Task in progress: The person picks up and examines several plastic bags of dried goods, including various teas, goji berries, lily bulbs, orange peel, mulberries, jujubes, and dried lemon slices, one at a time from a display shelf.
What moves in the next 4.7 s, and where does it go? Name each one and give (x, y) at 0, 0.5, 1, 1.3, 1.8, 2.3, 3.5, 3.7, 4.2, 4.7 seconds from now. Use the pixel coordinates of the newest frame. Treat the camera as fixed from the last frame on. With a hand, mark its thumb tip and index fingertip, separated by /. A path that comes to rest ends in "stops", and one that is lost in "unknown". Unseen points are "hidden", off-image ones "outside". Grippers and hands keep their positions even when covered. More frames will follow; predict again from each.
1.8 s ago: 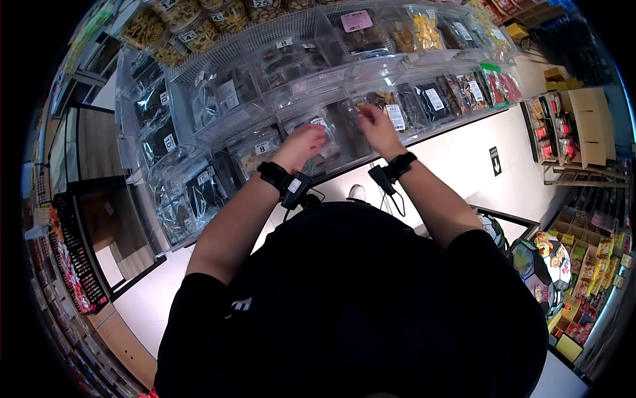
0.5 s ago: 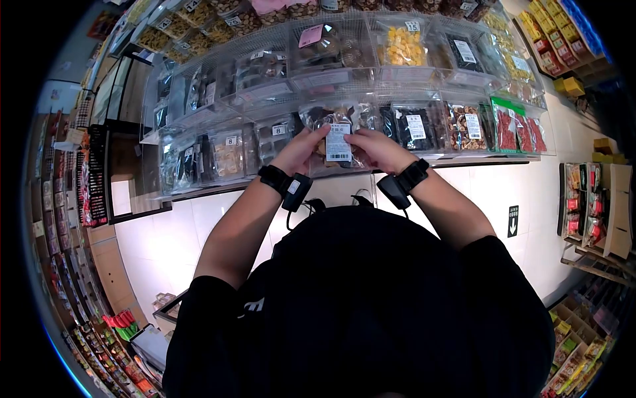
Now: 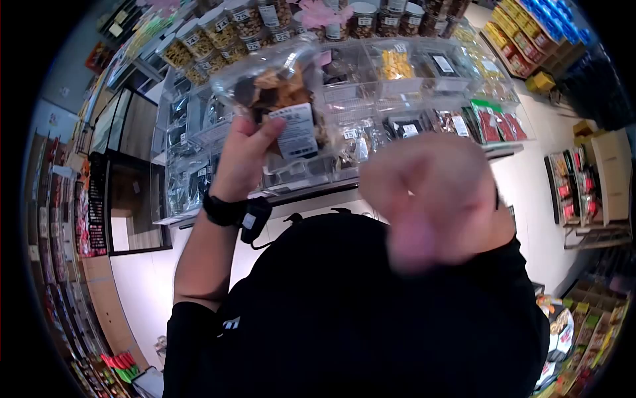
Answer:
bag of dried orange peel: (279, 107) (221, 156) (277, 136) (338, 103) (372, 106) (362, 112) (353, 133) (356, 132) (378, 131) (378, 131)
left hand: (279, 116)/(280, 98) (227, 153)/(232, 123) (282, 135)/(284, 100) (322, 103)/(330, 88) (341, 94)/(349, 99) (320, 99)/(327, 97) (346, 146)/(345, 138) (346, 150)/(345, 145) (353, 152)/(351, 155) (364, 150)/(364, 150)
right hand: (396, 244)/(377, 215) outside (303, 142)/(319, 92) (356, 114)/(358, 83) (381, 113)/(383, 87) (372, 115)/(372, 94) (359, 147)/(357, 133) (375, 138)/(373, 132) (416, 136)/(416, 133) (406, 131)/(408, 136)

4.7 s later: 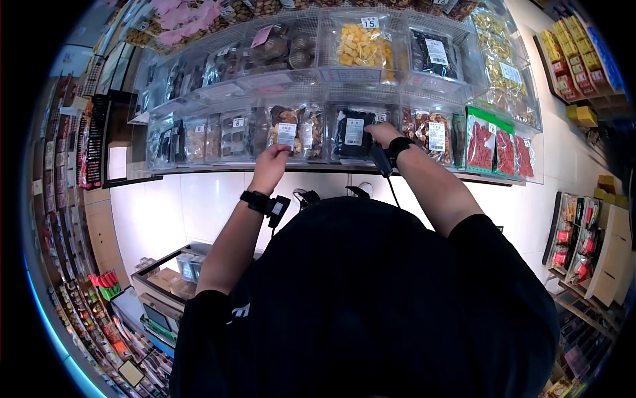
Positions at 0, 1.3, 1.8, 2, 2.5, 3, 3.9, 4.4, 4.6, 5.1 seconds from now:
bag of black dried mulberries: (354, 132) (393, 89) (369, 90) (364, 89) (353, 85) (358, 138) (360, 127) stops
bag of dried jujube slices: (431, 135) (431, 135) (431, 135) (431, 135) (431, 135) (431, 135) (431, 135) (431, 135) (428, 136) (391, 171)
left hand: (285, 149)/(289, 146) (371, 115)/(360, 60) (333, 112)/(336, 72) (328, 116)/(335, 83) (322, 98)/(331, 75) (345, 139)/(346, 143) (348, 123)/(354, 123) (320, 131)/(328, 133) (317, 136)/(325, 139) (353, 152)/(372, 154)
right hand: (364, 125)/(367, 130) (416, 107)/(418, 56) (399, 112)/(390, 64) (397, 97)/(393, 51) (381, 105)/(385, 62) (372, 137)/(374, 143) (412, 121)/(418, 115) (432, 139)/(451, 143) (427, 130)/(432, 138) (400, 177)/(402, 166)

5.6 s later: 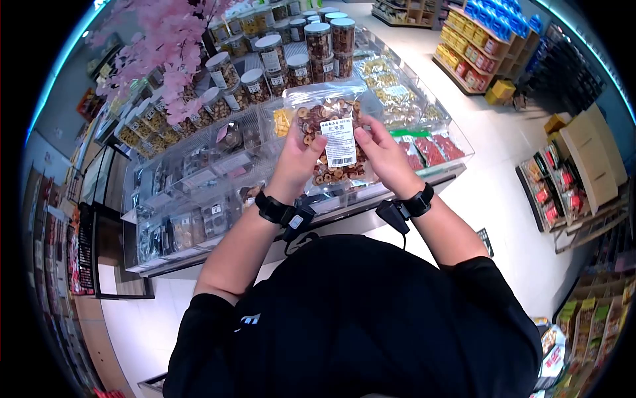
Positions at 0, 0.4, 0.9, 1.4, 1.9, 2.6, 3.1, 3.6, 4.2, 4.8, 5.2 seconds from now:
bag of dried jujube slices: (334, 137) (422, 113) (436, 108) (432, 114) (385, 152) (364, 164) (371, 161) stops
green-edged goji berry bag, tag 18: (408, 151) (408, 151) (408, 151) (408, 151) (408, 151) (408, 151) (408, 151) (402, 150) (416, 121) (441, 98) (443, 100)
left hand: (322, 131)/(309, 111) (382, 94)/(396, 97) (421, 105)/(390, 89) (416, 111)/(392, 87) (368, 151)/(361, 145) (357, 160)/(359, 163) (369, 137)/(372, 140) (393, 136)/(390, 140) (406, 111)/(410, 117) (437, 88)/(428, 92) (443, 90)/(432, 92)
right hand: (359, 128)/(357, 115) (426, 106)/(417, 94) (440, 103)/(429, 92) (439, 101)/(429, 87) (398, 135)/(395, 130) (371, 160)/(373, 151) (405, 136)/(404, 139) (410, 139)/(408, 144) (430, 106)/(419, 111) (468, 83)/(453, 82) (473, 87)/(460, 83)

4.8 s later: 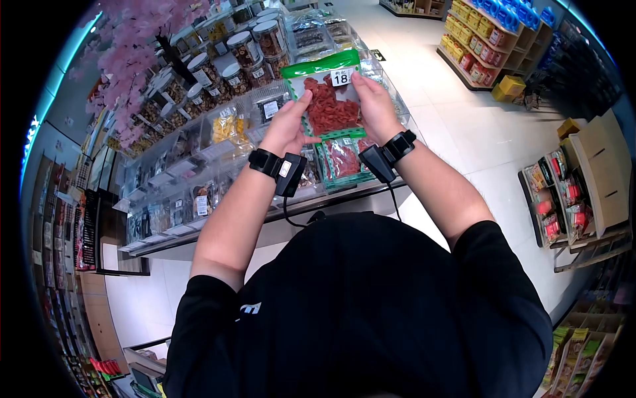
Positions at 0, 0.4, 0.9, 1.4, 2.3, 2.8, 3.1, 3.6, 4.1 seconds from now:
green-edged goji berry bag, tag 18: (327, 98) (329, 100) (332, 125) (342, 159) (335, 159) stops
green-edged goji berry bag, tag 15: (366, 147) (366, 147) (366, 147) (366, 147) (371, 150) (374, 147) (369, 138) (353, 111) (349, 113)
left hand: (306, 89)/(311, 94) (309, 91)/(315, 93) (318, 121)/(320, 119) (336, 147)/(327, 146) (367, 145)/(368, 147) (376, 147)/(370, 145) (371, 139)/(369, 130) (346, 109)/(339, 101) (339, 107)/(340, 102)
right hand: (356, 72)/(343, 75) (362, 76)/(347, 75) (350, 107)/(345, 110) (355, 148)/(352, 143) (387, 140)/(384, 140) (387, 141)/(385, 143) (380, 134)/(378, 141) (371, 104)/(364, 103) (374, 102)/(362, 103)

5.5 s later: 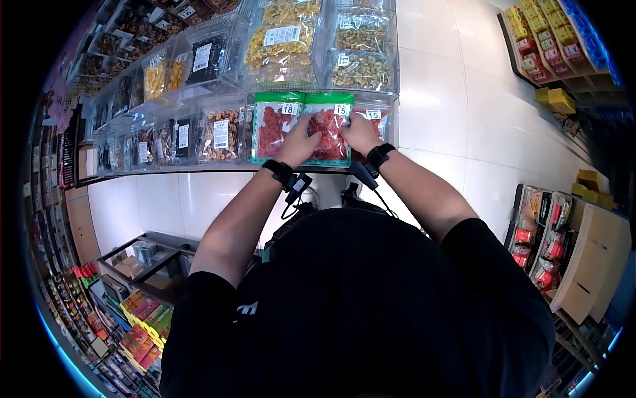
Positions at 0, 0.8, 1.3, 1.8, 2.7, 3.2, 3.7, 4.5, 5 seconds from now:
clear bag of chrysanthemum buds, tag 13: (360, 73) (360, 73) (360, 73) (360, 73) (363, 60) (349, 15) outside outside (354, 24)
left hand: (318, 132)/(309, 112) (343, 142)/(345, 134) (407, 92)/(406, 92) (370, 68)/(366, 72) (349, 59)/(350, 59) (376, 14)/(327, 35) outside outside (361, 33)/(330, 48)
right hand: (342, 126)/(346, 118) (402, 138)/(396, 133) (484, 105)/(474, 102) (461, 61)/(451, 62) (350, 48)/(355, 53) outside/(338, 6) unknown

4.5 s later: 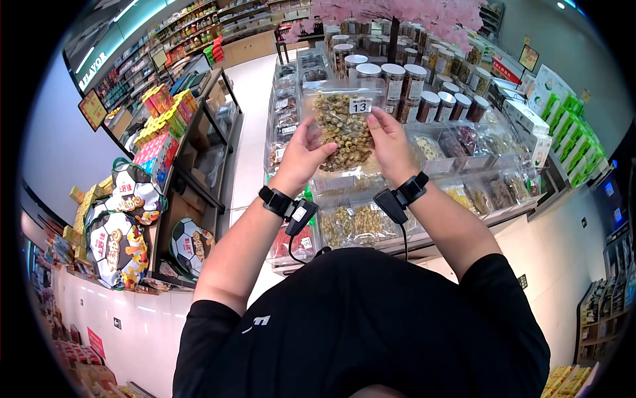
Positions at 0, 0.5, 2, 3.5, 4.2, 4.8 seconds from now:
clear bag of chrysanthemum buds, tag 13: (344, 127) (343, 193) (336, 220) stops
clear bag of chrysanthemum buds, tag 13: (370, 221) (370, 221) (370, 221) (357, 142) (362, 155) (375, 207)
left hand: (335, 143)/(313, 113) (331, 196)/(321, 185) (342, 230)/(343, 231) (339, 134)/(348, 130) (365, 165)/(335, 133) (369, 207)/(357, 197)
right hand: (371, 115)/(366, 108) (359, 191)/(358, 175) (374, 214)/(381, 213) (377, 135)/(375, 125) (372, 161)/(388, 127) (392, 200)/(392, 194)

